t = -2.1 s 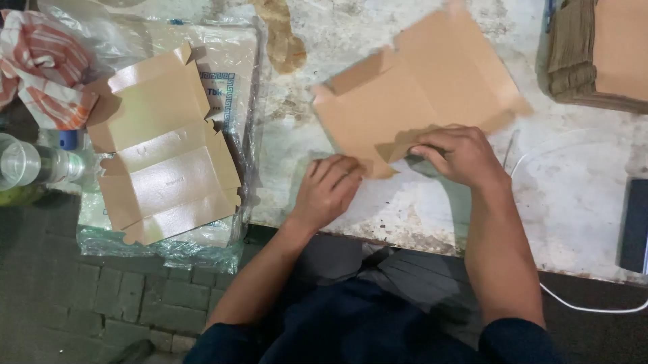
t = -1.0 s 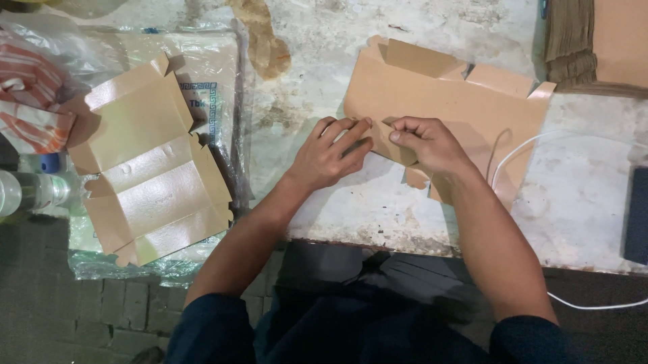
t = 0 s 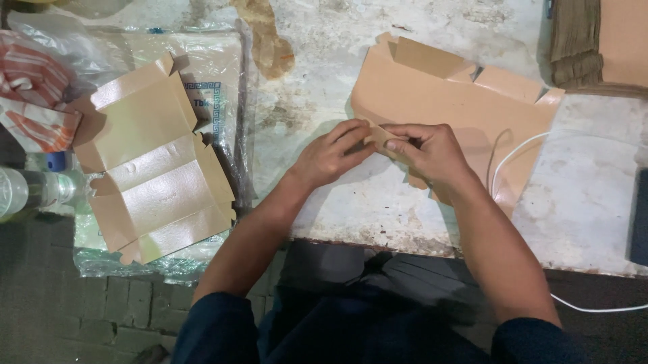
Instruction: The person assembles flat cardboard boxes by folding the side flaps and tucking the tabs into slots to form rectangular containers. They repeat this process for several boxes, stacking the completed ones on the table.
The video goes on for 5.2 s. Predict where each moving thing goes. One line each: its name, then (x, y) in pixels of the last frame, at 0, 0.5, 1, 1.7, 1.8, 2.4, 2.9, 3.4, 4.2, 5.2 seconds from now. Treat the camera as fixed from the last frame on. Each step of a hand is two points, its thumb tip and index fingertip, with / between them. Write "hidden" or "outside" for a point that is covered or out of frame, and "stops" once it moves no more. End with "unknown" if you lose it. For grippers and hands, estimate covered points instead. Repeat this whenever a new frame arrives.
brown cardboard clamshell box: (456, 121) (455, 123) (460, 130) (432, 80) (443, 80) (438, 70) (439, 69) (444, 68) (451, 83) (410, 91)
left hand: (370, 153)/(374, 145) (376, 156)/(355, 120) (383, 160)/(372, 124) (396, 150)/(421, 135) (394, 159)/(421, 145) (386, 151)/(380, 151) (390, 142)/(386, 145) (400, 139)/(402, 132) (452, 156)/(462, 142) (417, 157)/(413, 154)
right hand: (385, 146)/(382, 131) (373, 164)/(367, 155) (371, 178)/(374, 164) (486, 148)/(442, 111) (442, 140)/(439, 121) (402, 151)/(401, 128) (399, 145)/(397, 127) (401, 145)/(400, 128) (421, 154)/(422, 133) (429, 138)/(430, 135)

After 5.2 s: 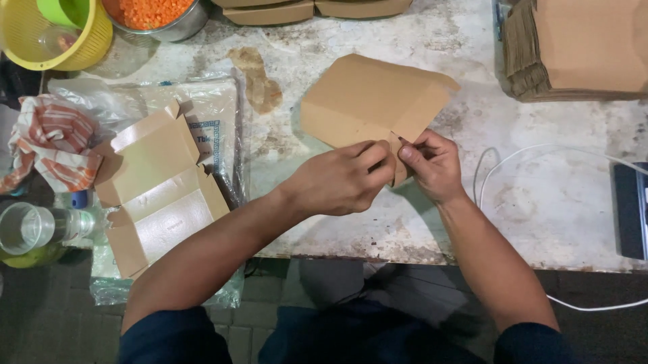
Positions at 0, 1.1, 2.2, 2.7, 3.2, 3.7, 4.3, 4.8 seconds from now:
brown cardboard clamshell box: (375, 109) (412, 115) (347, 97) (352, 99) (345, 102) (344, 112) stops
left hand: (380, 162)/(379, 161) (370, 163)/(374, 152) (313, 129)/(318, 119) (386, 141)/(386, 146) (379, 141)/(385, 134) (379, 140)/(381, 141) (378, 138)/(375, 140) (384, 145)/(382, 144)
right hand: (402, 150)/(403, 147) (385, 159)/(388, 146) (431, 108)/(433, 94) (384, 147)/(399, 126) (387, 142)/(411, 125) (385, 143)/(394, 133) (393, 141)/(388, 132) (387, 142)/(397, 130)

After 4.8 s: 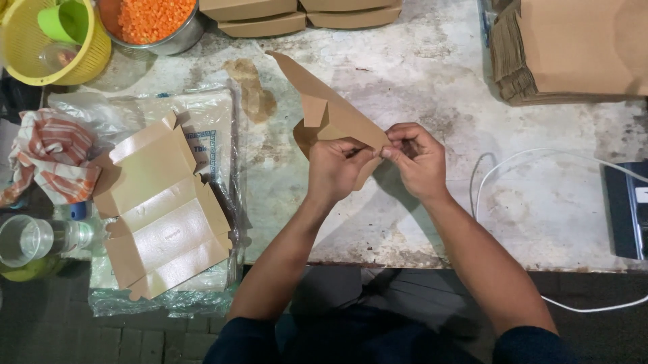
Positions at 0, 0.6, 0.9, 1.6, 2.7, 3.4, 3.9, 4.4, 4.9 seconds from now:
brown cardboard clamshell box: (334, 121) (358, 129) (358, 125) (360, 142) (315, 132) (315, 137) (316, 156) (343, 155) (373, 135)
left hand: (377, 151)/(375, 150) (354, 137)/(355, 124) (265, 124)/(298, 111) (312, 123)/(317, 138) (358, 156)/(354, 158) (372, 154)/(370, 159) (376, 161)/(378, 155) (349, 157)/(343, 140) (316, 128)/(326, 114)
right hand: (380, 147)/(389, 136) (412, 121)/(403, 115) (402, 119)/(398, 127) (408, 125)/(404, 140) (384, 155)/(386, 151) (377, 162)/(383, 154) (377, 160)/(383, 153) (399, 146)/(402, 133) (421, 131)/(437, 136)

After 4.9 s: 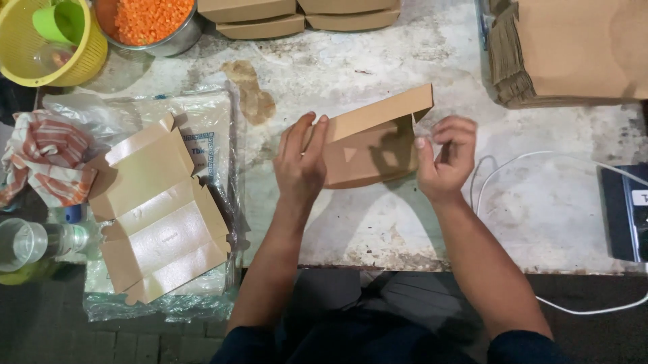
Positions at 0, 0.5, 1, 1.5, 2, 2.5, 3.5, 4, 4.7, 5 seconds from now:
brown cardboard clamshell box: (373, 140) (424, 128) (423, 104) (425, 105) (424, 108) (423, 106) (372, 98) (380, 100) (369, 102) (362, 102)
left hand: (315, 132)/(326, 118) (374, 161)/(383, 136) (376, 149)/(373, 140) (378, 149)/(378, 144) (379, 148)/(379, 143) (385, 153)/(384, 145) (323, 132)/(307, 109) (357, 154)/(348, 125) (359, 162)/(345, 137) (376, 163)/(364, 141)
right hand: (421, 136)/(437, 141) (384, 162)/(393, 139) (396, 150)/(410, 140) (389, 150)/(394, 150) (389, 150)/(389, 145) (394, 148)/(394, 142) (394, 134)/(424, 98) (372, 160)/(390, 116) (378, 148)/(371, 136) (378, 157)/(375, 132)

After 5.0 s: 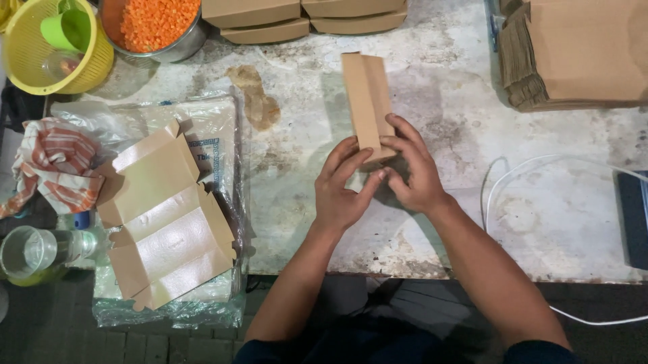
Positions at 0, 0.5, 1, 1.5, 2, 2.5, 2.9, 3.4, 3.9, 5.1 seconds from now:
brown cardboard clamshell box: (368, 109) (354, 116) (367, 159) (258, 63) outside outside outside outside outside hidden
flat brown cardboard box blank: (166, 215) (166, 215) (166, 215) (166, 215) (166, 215) (166, 215) (166, 215) (168, 209) (349, 132) (353, 130)
left hand: (382, 171)/(369, 149) (368, 168)/(343, 143) (325, 196)/(335, 153) (238, 100)/(223, 69) outside (207, 68)/(190, 47) (236, 226)/(204, 221) (159, 235)/(166, 238) (373, 197)/(374, 188) (315, 162)/(312, 156)
right hand: (385, 165)/(381, 140) (373, 190)/(376, 151) (388, 169)/(406, 115) (383, 165)/(380, 159) (379, 156)/(373, 154) (376, 156)/(371, 154) (370, 161)/(366, 159) (371, 169)/(368, 165) (397, 151)/(384, 139) (375, 162)/(393, 156)

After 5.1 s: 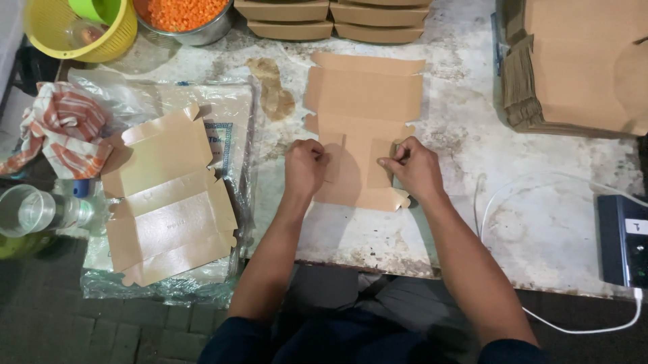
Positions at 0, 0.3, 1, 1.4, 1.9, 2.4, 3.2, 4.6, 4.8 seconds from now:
flat brown cardboard box blank: (362, 131) (364, 131) (362, 131) (371, 127) (418, 163) (431, 149) (427, 148) stops
left hand: (324, 156)/(322, 151) (333, 158)/(323, 153) (406, 230)/(397, 205) (382, 206)/(380, 199) (353, 182)/(336, 161) (373, 181)/(380, 157) (370, 172)/(379, 155) (364, 179)/(374, 169) (364, 181)/(377, 170)
right hand: (383, 162)/(400, 158) (384, 167)/(393, 160) (408, 167)/(401, 141) (399, 164)/(397, 156) (384, 172)/(379, 161) (381, 168)/(378, 168) (377, 166)/(379, 169) (372, 177)/(372, 165) (374, 177)/(373, 167)

